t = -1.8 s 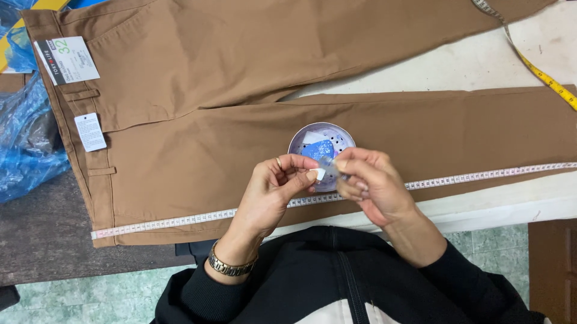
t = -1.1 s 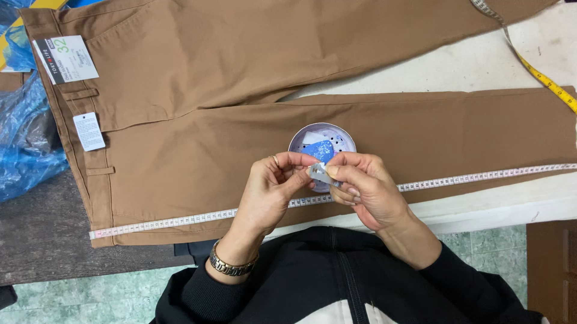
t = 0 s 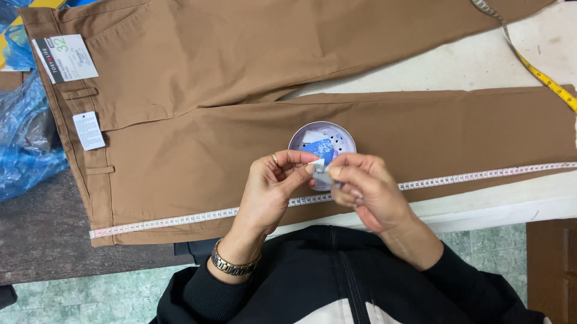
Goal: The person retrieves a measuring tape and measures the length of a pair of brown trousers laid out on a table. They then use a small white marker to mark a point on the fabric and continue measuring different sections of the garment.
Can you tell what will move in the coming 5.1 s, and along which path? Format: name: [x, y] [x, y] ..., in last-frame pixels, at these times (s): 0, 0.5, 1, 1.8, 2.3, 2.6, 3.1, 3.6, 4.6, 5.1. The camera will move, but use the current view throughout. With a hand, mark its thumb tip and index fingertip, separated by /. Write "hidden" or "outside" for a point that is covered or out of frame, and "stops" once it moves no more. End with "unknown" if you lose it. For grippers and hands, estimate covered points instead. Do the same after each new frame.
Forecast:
metal razor blade: [323, 176] [325, 172] [317, 182] [319, 182] [325, 171] [316, 182] [321, 177] [318, 179] [329, 151] [324, 153]
right hand: [332, 172]/[326, 173] [334, 169]/[329, 170] [326, 179]/[321, 182] [328, 178]/[323, 181] [334, 167]/[329, 168] [326, 179]/[320, 182] [330, 174]/[326, 176] [327, 176]/[323, 179] [335, 157]/[332, 150] [328, 158]/[327, 152]

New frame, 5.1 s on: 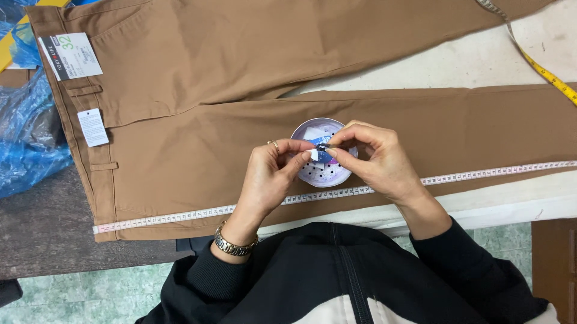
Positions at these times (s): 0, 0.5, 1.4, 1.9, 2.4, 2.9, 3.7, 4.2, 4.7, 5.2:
small white tailor's chalk: [314, 155] [314, 155] [314, 157] [314, 156] [313, 155] [314, 155] [312, 156] [313, 154] [310, 156] [354, 144]
metal razor blade: [324, 148] [322, 149] [321, 151] [320, 152] [322, 160] [322, 161] [319, 157] [320, 152] [323, 166] hidden
left hand: [310, 157]/[311, 150] [309, 156]/[311, 151] [309, 158]/[312, 152] [308, 157]/[311, 152] [309, 157]/[312, 151] [309, 156]/[311, 151] [309, 157]/[311, 151] [310, 154]/[311, 149] [306, 159]/[306, 148] [341, 196]/[336, 122]
right hand: [328, 153]/[327, 147] [328, 151]/[327, 147] [327, 152]/[325, 149] [327, 154]/[324, 151] [325, 161]/[320, 159] [325, 162]/[320, 159] [325, 156]/[321, 153] [326, 154]/[322, 151] [329, 171]/[323, 156] [355, 145]/[352, 126]

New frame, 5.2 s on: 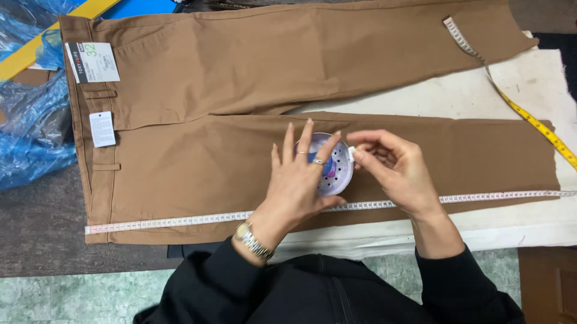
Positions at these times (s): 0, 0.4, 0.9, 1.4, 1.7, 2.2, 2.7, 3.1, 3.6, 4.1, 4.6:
small white tailor's chalk: [352, 154] [356, 151] [299, 156] [256, 156] [247, 168] [254, 160] stops
round tin with perforated lilac top holding chalks: [322, 164] [302, 145] [8, 145] outside stops
white and yellow measuring tape: [389, 204] [389, 204] [389, 204] [389, 204] [389, 204] [389, 204] [211, 224] [242, 213] [213, 221] [210, 223] [215, 222]
left hand: [338, 204]/[336, 134] [312, 191]/[307, 109] [43, 174]/outside [4, 229]/outside [13, 225]/outside [75, 243]/[76, 237] [90, 229]/[85, 229] [74, 230]/[79, 228] [85, 230]/[82, 229] [87, 229]/[84, 228] [90, 230]/[85, 229]
right hand: [353, 154]/[350, 137] [360, 151]/[361, 138] [298, 159]/[297, 150] [252, 157]/[252, 150] [241, 166]/[242, 163] [200, 193]/[199, 190] [144, 230]/[139, 220] [145, 216]/[142, 213] [137, 224]/[138, 224] [137, 228]/[140, 232] [141, 227]/[145, 231]

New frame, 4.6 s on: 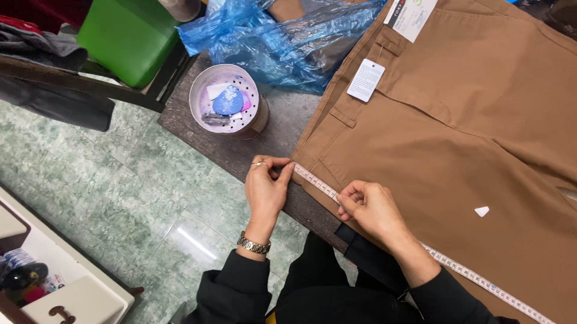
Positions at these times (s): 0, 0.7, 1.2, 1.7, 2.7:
white and yellow measuring tape: [448, 263] [451, 264] [449, 263] [483, 286] [501, 302]
left hand: [292, 166]/[287, 162] [292, 165]/[287, 161] [292, 165]/[289, 163] [293, 166]/[289, 166] [275, 154]/[270, 154]
right hand: [341, 198]/[339, 203] [341, 198]/[339, 203] [341, 198]/[340, 202] [374, 225]/[370, 227] outside

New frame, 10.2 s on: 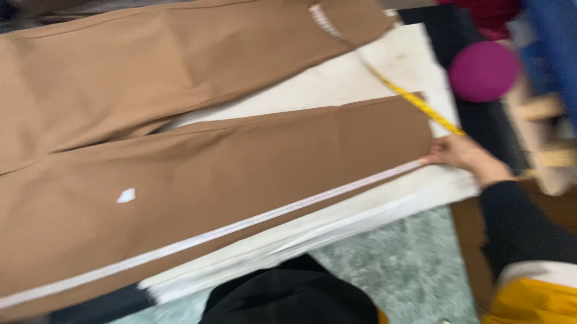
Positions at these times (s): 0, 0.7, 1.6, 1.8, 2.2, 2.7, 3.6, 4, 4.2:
small white tailor's chalk: [126, 195] [126, 195] [126, 195] [126, 195] [126, 195] [126, 195] [448, 138] [446, 154] [444, 155]
white and yellow measuring tape: [239, 226] [239, 224] [324, 195] [329, 193] [341, 188] [352, 185] [345, 187] [351, 184] [351, 184]
left hand: [1, 267]/[6, 253] [127, 199]/[123, 200] [424, 182]/[426, 166] [421, 185]/[422, 165] [421, 184]/[425, 163] [421, 183]/[423, 162] [423, 179]/[427, 157] [422, 179]/[430, 155] [423, 178]/[432, 155]
right hand: [423, 163]/[440, 161] [422, 163]/[438, 160] [415, 163]/[427, 158] [413, 163]/[426, 157] [425, 158]/[434, 156] [439, 124]/[440, 124] [447, 139]/[452, 139] [449, 157]/[449, 153] [448, 158]/[448, 155]

